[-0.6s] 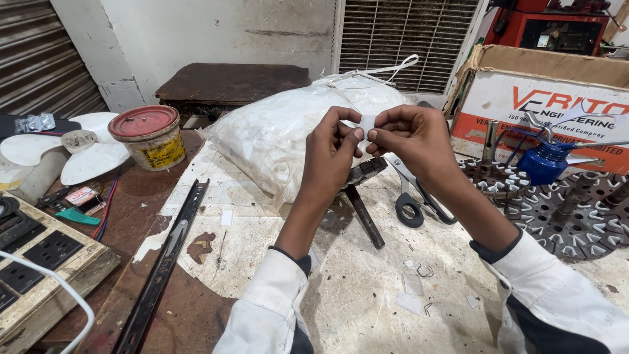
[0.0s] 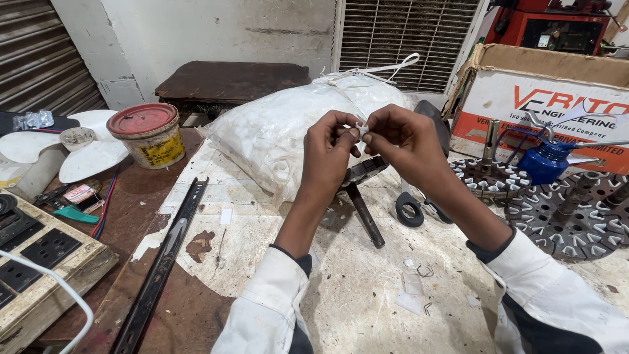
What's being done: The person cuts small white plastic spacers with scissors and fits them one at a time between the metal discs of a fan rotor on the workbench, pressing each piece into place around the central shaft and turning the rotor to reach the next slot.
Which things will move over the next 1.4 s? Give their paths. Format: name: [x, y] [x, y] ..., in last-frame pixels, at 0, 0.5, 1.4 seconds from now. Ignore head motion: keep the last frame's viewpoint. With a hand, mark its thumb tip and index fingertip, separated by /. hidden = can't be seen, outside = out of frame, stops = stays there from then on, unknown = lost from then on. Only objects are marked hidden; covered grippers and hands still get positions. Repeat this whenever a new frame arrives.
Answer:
small white plastic spacer: [362, 132] [360, 133] [393, 120]
left hand: [356, 129]/[360, 125] [355, 130]/[359, 131] [368, 178]/[370, 154]
right hand: [366, 139]/[364, 125] [363, 148]/[363, 131] [390, 121]/[390, 119]

